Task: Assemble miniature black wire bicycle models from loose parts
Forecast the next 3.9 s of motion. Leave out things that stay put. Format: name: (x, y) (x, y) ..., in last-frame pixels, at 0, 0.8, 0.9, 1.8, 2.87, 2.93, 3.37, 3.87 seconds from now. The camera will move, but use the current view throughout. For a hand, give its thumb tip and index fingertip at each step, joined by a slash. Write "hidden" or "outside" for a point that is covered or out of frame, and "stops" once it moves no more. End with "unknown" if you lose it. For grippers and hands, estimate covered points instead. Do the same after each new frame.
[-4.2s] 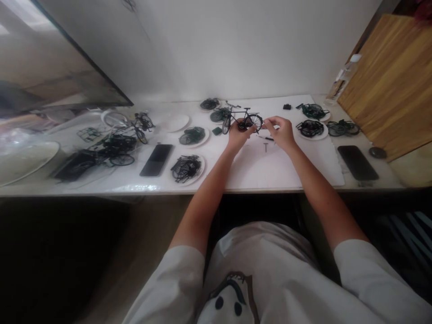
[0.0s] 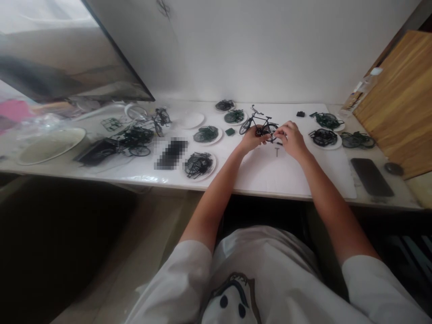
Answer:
black miniature bicycle model: (259, 124) (260, 124) (260, 124) (260, 124) (256, 123) (256, 123) (251, 122) (250, 122)
left hand: (272, 135)/(266, 132) (275, 135)/(268, 133) (274, 135)/(268, 132) (272, 136)/(268, 131) (268, 133)/(263, 130) (268, 133)/(263, 130) (265, 129)/(257, 125) (265, 127)/(256, 124)
right hand: (277, 133)/(275, 136) (277, 132)/(277, 133) (277, 132)/(277, 133) (275, 131)/(276, 134) (283, 140)/(282, 141) (285, 140)/(284, 142) (277, 139)/(274, 138) (270, 143)/(265, 142)

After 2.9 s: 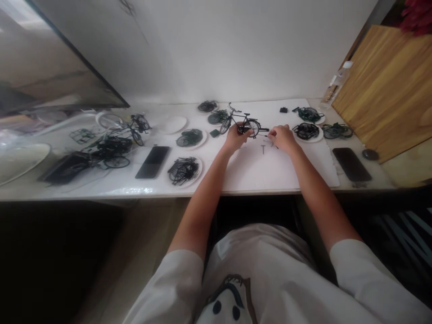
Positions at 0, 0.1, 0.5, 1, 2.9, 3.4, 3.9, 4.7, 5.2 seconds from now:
left hand: (253, 131)/(247, 128) (253, 131)/(247, 128) (250, 127)/(241, 124) (250, 125)/(240, 122) unknown
right hand: (269, 136)/(269, 138) (271, 136)/(270, 138) (263, 136)/(260, 136) (256, 141)/(252, 139) (266, 117)/(266, 128) (266, 118)/(266, 127) (260, 125)/(259, 130) (257, 127)/(257, 130) (256, 128)/(257, 130)

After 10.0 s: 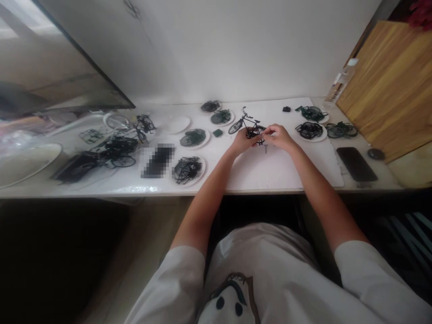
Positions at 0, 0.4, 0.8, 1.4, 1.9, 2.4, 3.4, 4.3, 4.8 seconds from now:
right hand: (263, 136)/(263, 136) (261, 136)/(262, 135) (261, 134)/(262, 134) (259, 135)/(262, 134) (260, 135)/(263, 135) (261, 134)/(263, 134) (277, 144)/(280, 142) (265, 125)/(266, 127) (264, 124)/(266, 128)

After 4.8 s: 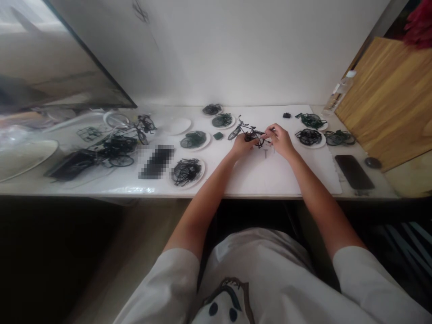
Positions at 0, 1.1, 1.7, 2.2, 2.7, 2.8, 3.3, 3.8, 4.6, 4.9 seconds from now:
small black screwdriver: (269, 143) hidden (270, 134) (271, 136) (271, 137) (271, 136) (271, 137) (271, 136) (279, 124) (278, 127)
right hand: (264, 129)/(266, 133) (262, 133)/(264, 137) (264, 133)/(270, 141) (266, 136)/(271, 145) (264, 135)/(271, 145) (265, 134)/(271, 145) (265, 138)/(272, 142) (266, 137)/(271, 141) (268, 125)/(275, 132) (262, 131)/(276, 132)

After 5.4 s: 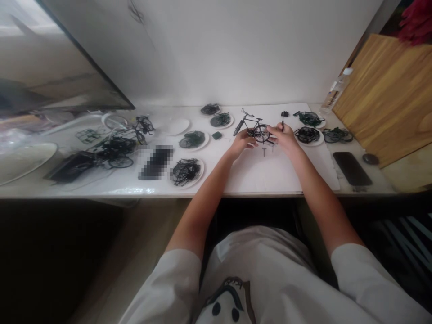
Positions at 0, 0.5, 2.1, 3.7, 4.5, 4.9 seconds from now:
black miniature bicycle model: (253, 129) (258, 122) (255, 124) (246, 121) stops
small black screwdriver: (283, 123) (288, 123) (273, 125) (268, 140) (262, 143) (269, 130)
left hand: (254, 141)/(256, 132) (255, 136)/(256, 131) (257, 132)/(258, 130) (251, 133)/(247, 128) (252, 134)/(247, 127) (252, 132)/(246, 123)
right hand: (265, 125)/(281, 128) (271, 123)/(285, 129) (260, 132)/(272, 134) (264, 145)/(265, 143) (262, 143)/(261, 146) (262, 132)/(263, 136)

